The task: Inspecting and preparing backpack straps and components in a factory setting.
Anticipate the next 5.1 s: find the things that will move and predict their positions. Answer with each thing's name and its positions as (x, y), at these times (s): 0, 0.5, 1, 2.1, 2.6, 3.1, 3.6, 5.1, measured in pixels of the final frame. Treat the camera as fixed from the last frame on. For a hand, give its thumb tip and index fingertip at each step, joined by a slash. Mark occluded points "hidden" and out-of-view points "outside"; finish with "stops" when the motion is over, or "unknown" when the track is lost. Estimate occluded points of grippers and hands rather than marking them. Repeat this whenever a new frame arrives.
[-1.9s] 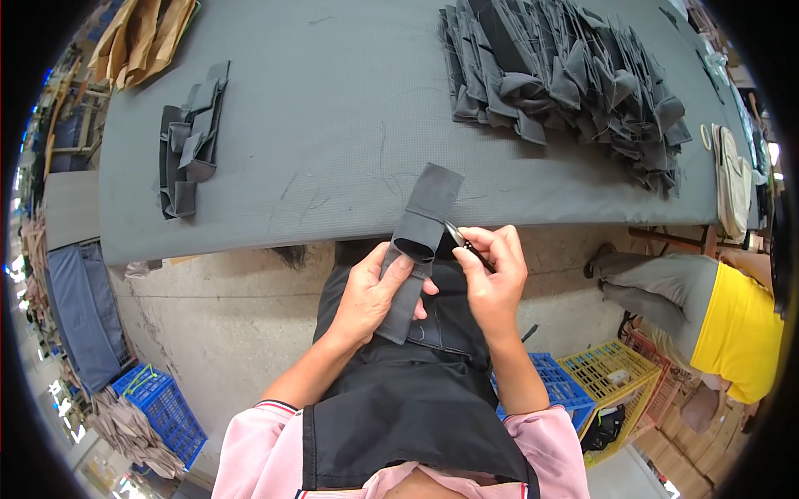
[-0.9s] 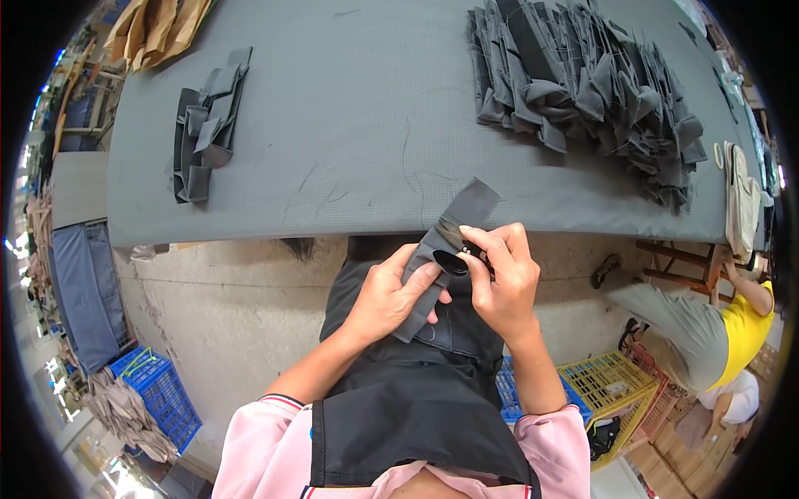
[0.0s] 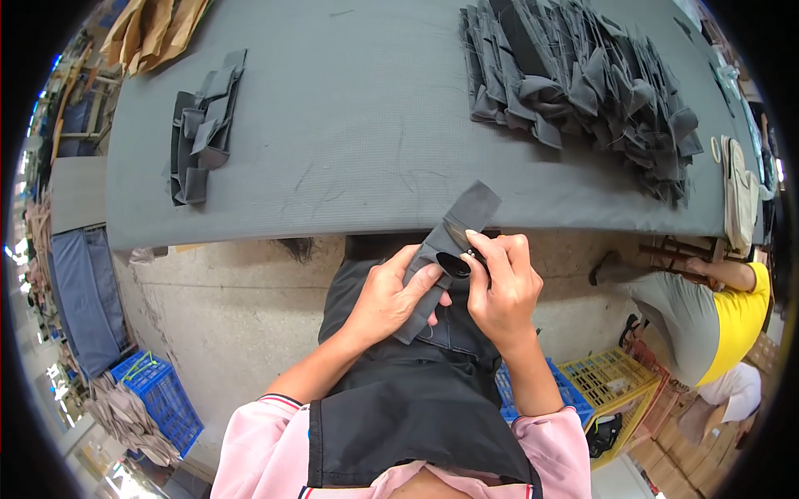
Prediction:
dark gray fabric strap with loops: (442, 259) (447, 262) (449, 261) (435, 252) (429, 246) (420, 244) (438, 262) (424, 275)
black thread snips with orange cord: (468, 248) (470, 248) (469, 250) (486, 251) (460, 276) (450, 270) (481, 233) (460, 251)
left hand: (438, 265)/(441, 255) (446, 271)/(443, 236) (445, 268)/(443, 232) (427, 244)/(433, 225) (413, 235)/(434, 216) (405, 234)/(429, 212) (434, 256)/(431, 210) (429, 250)/(441, 235)
right hand: (470, 258)/(476, 233) (470, 257)/(477, 233) (467, 260)/(473, 237) (481, 258)/(485, 240) (458, 281)/(459, 266) (451, 275)/(451, 255) (455, 236)/(456, 240) (459, 258)/(466, 241)

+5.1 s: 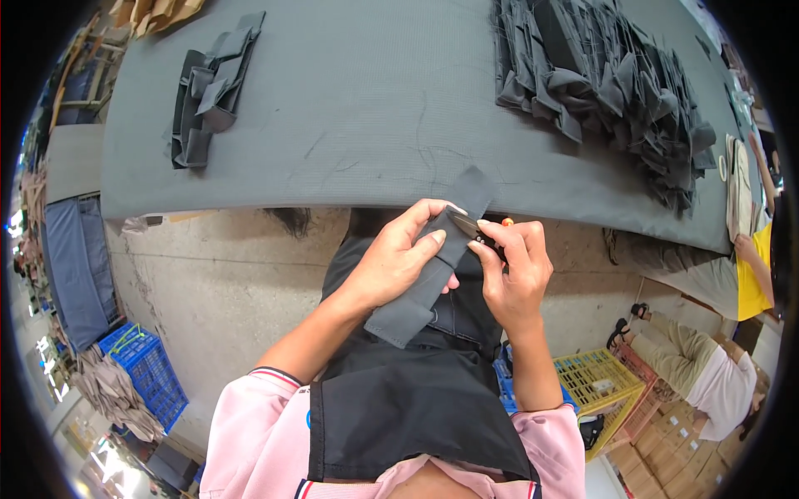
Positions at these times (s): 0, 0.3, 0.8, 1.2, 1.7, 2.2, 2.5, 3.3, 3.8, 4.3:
dark gray fabric strap with loops: (439, 256) (433, 261) (434, 265) (436, 266) (437, 268) (439, 272) (439, 273) (440, 274) (446, 265) (449, 260)
black thread snips with orange cord: (478, 235) (483, 231) (485, 235) (484, 237) (488, 243) (502, 246) (492, 249) (495, 253) (490, 279) (486, 264)
left hand: (448, 230)/(459, 216) (438, 242)/(455, 235) (444, 247)/(457, 244) (443, 249)/(458, 248) (449, 248)/(458, 245) (448, 254)/(460, 251) unknown
right hand: (475, 241)/(487, 224) (488, 240)/(492, 221) (500, 247)/(498, 229) (500, 249)/(499, 232) (496, 254)/(500, 235) (495, 254)/(504, 235) (498, 260)/(501, 241) (497, 261)/(506, 241) (478, 265)/(474, 249) (463, 257)/(474, 233)

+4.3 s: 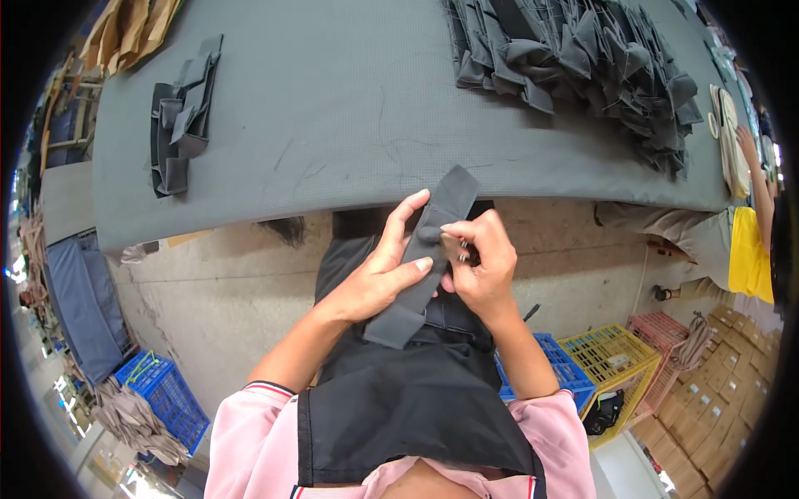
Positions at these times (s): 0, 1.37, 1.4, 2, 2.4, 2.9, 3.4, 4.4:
dark gray fabric strap with loops: (424, 252) (418, 243) (418, 243) (423, 257) (439, 245) (446, 210) (431, 222) (426, 225)
black thread snips with orange cord: (463, 252) (481, 249) (486, 250) (460, 247) (476, 240) (479, 224) (487, 246) (480, 265)
left hand: (430, 266)/(426, 197) (420, 251)/(423, 232) (420, 251)/(424, 232) (428, 272)/(437, 244) (439, 282)/(437, 219) (449, 255)/(454, 231) (438, 289)/(427, 229) (426, 290)/(414, 231)
right hand: (440, 248)/(446, 222) (472, 257)/(480, 242) (474, 258)/(482, 244) (453, 255)/(469, 240) (472, 248)/(482, 229) (455, 220)/(461, 245) (474, 246)/(490, 232) (471, 268)/(484, 257)

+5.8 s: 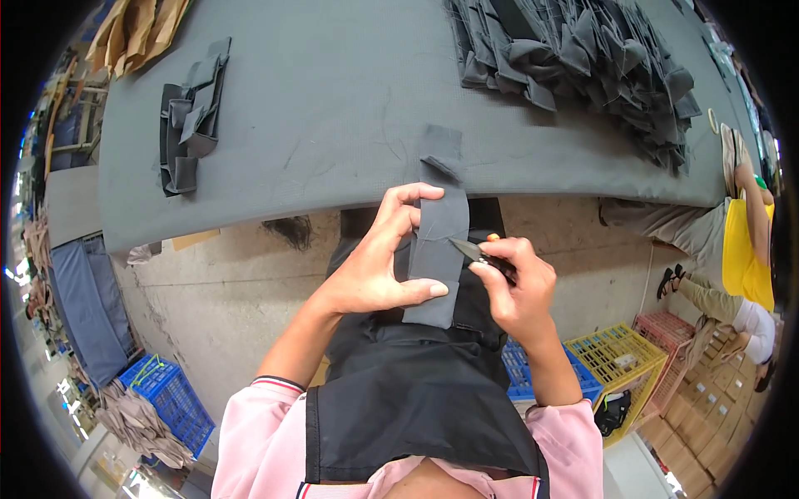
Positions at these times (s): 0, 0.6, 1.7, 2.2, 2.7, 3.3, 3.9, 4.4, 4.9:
dark gray fabric strap with loops: (439, 227) (450, 228) (446, 207) (443, 207) (443, 205) (438, 197) (440, 180) (444, 178) (451, 173)
black thread snips with orange cord: (482, 257) (465, 261) (502, 271) (475, 289) (484, 290) (500, 264) (496, 212) (481, 202) (479, 190)
left hand: (439, 292)/(436, 233) (450, 302)/(444, 236) (438, 299)/(433, 221) (442, 267)/(422, 223) (441, 265)/(421, 223) (447, 253)/(434, 201) (433, 193)/(427, 200) (441, 190)/(432, 200) (451, 199)/(435, 202)
right hand: (470, 263)/(486, 252) (460, 271)/(478, 254) (459, 270)/(469, 249) (464, 298)/(484, 280) (469, 290)/(486, 278) (476, 274)/(497, 247) (474, 215)/(495, 194) (478, 206)/(486, 189) (475, 196)/(480, 179)

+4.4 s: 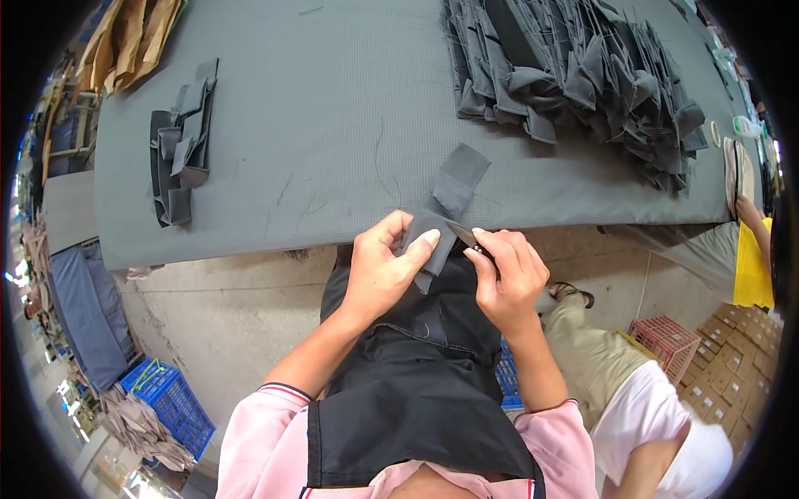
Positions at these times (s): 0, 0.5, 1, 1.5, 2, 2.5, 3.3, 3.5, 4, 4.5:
dark gray fabric strap with loops: (439, 218) (447, 213) (458, 224) (441, 230) (446, 230) (444, 232) (450, 231) (438, 222) (436, 233) (454, 247)
black thread snips with orange cord: (476, 245) (474, 234) (486, 251) (496, 274) (489, 268) (483, 277) (476, 269) (500, 289) (465, 289) (489, 337)
left hand: (436, 232)/(427, 240) (446, 241)/(430, 242) (448, 234)/(421, 255) (432, 216)/(428, 238) (436, 217)/(433, 233) (433, 218)/(430, 234) (439, 215)/(436, 232) (426, 209)/(418, 231) (420, 201)/(417, 221) (406, 218)/(410, 210)
right hand: (473, 247)/(481, 232) (469, 239)/(475, 223) (469, 246)/(474, 231) (481, 277)/(499, 259) (478, 276)/(490, 259) (476, 282)/(490, 267) (469, 274)/(480, 264) (481, 289)/(495, 265) (436, 289)/(444, 287) (451, 329)/(457, 313)

